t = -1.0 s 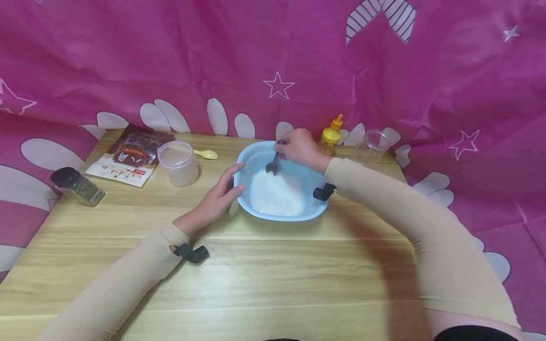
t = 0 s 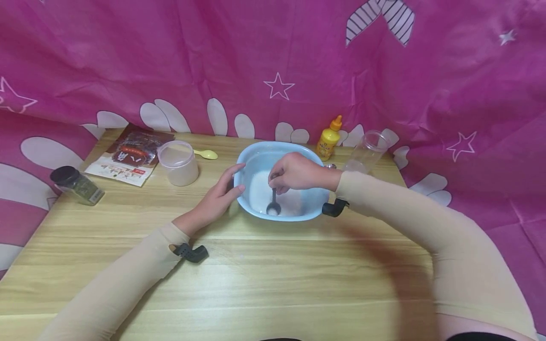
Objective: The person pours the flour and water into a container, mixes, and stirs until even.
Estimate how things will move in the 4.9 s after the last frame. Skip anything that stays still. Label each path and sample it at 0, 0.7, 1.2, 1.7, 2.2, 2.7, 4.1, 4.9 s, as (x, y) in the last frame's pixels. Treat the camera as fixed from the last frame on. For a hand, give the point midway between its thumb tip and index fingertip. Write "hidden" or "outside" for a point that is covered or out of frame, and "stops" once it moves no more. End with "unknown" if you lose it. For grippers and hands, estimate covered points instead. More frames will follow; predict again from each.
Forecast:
metal spoon: (274, 199) (296, 169) (268, 167) (285, 199) (298, 174) (276, 165) (273, 179) (273, 178)
right hand: (265, 186) (282, 158) (262, 161) (276, 185) (285, 166) (269, 157) (271, 169) (270, 163)

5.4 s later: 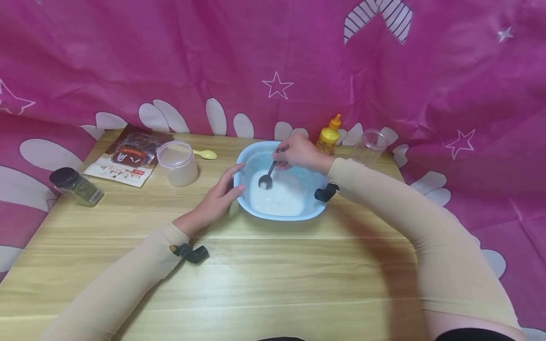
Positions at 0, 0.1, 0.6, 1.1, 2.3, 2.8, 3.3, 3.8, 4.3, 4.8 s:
metal spoon: (270, 173) (273, 185) (274, 169) (282, 194) (296, 177) (289, 164) (299, 175) (295, 196) (259, 187) (279, 163)
right hand: (268, 159) (269, 166) (270, 155) (274, 175) (282, 166) (281, 159) (289, 170) (285, 184) (253, 176) (272, 157)

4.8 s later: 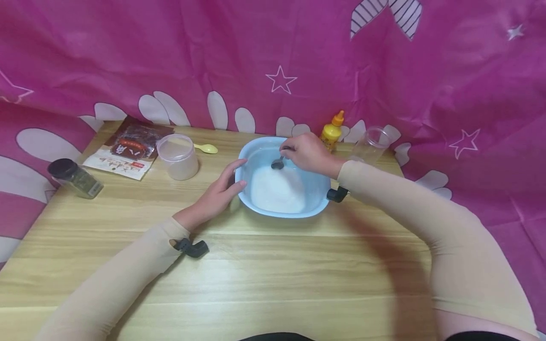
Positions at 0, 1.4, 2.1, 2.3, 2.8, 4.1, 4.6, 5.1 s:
metal spoon: (281, 159) (278, 162) (281, 163) (269, 182) (298, 165) (287, 158) (265, 172) (293, 192)
right hand: (274, 153) (274, 151) (276, 150) (267, 165) (287, 152) (277, 147) (261, 161) (280, 176)

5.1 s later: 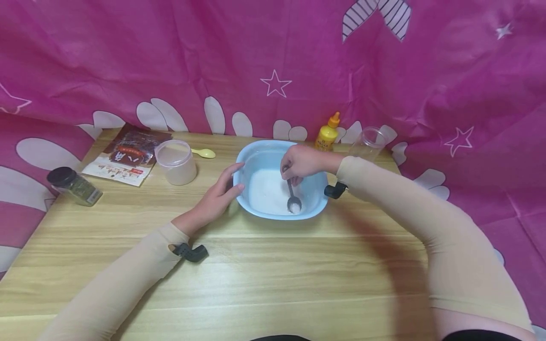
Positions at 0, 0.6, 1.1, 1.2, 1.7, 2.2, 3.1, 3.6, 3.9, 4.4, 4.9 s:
metal spoon: (291, 194) (282, 162) (271, 187) (280, 188) (291, 167) (268, 167) (286, 165) (270, 195) (258, 178) (275, 160) (261, 166)
right hand: (277, 178) (271, 153) (265, 171) (270, 171) (276, 156) (257, 163) (272, 159) (259, 179) (254, 165) (267, 152) (254, 157)

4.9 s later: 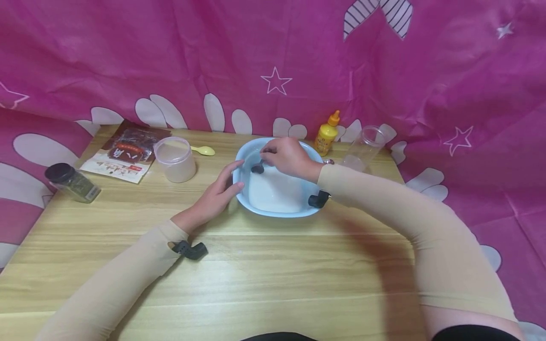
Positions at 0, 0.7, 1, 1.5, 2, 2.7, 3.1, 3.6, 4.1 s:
metal spoon: (261, 164) (285, 193) (294, 173) (268, 160) (259, 185) (290, 164) (274, 178) (280, 162) (293, 184)
right hand: (254, 155) (273, 181) (279, 165) (260, 151) (253, 174) (278, 154) (267, 163) (273, 150) (280, 167)

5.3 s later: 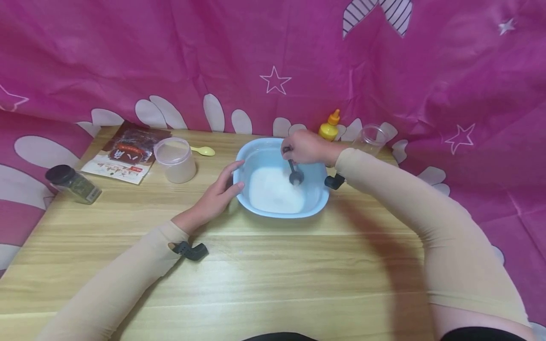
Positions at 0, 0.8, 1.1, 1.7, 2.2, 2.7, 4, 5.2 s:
metal spoon: (293, 169) (281, 192) (294, 167) (267, 176) (277, 162) (279, 162) (269, 165) (276, 159)
right hand: (277, 158) (269, 174) (279, 155) (262, 163) (271, 150) (273, 148) (265, 153) (268, 150)

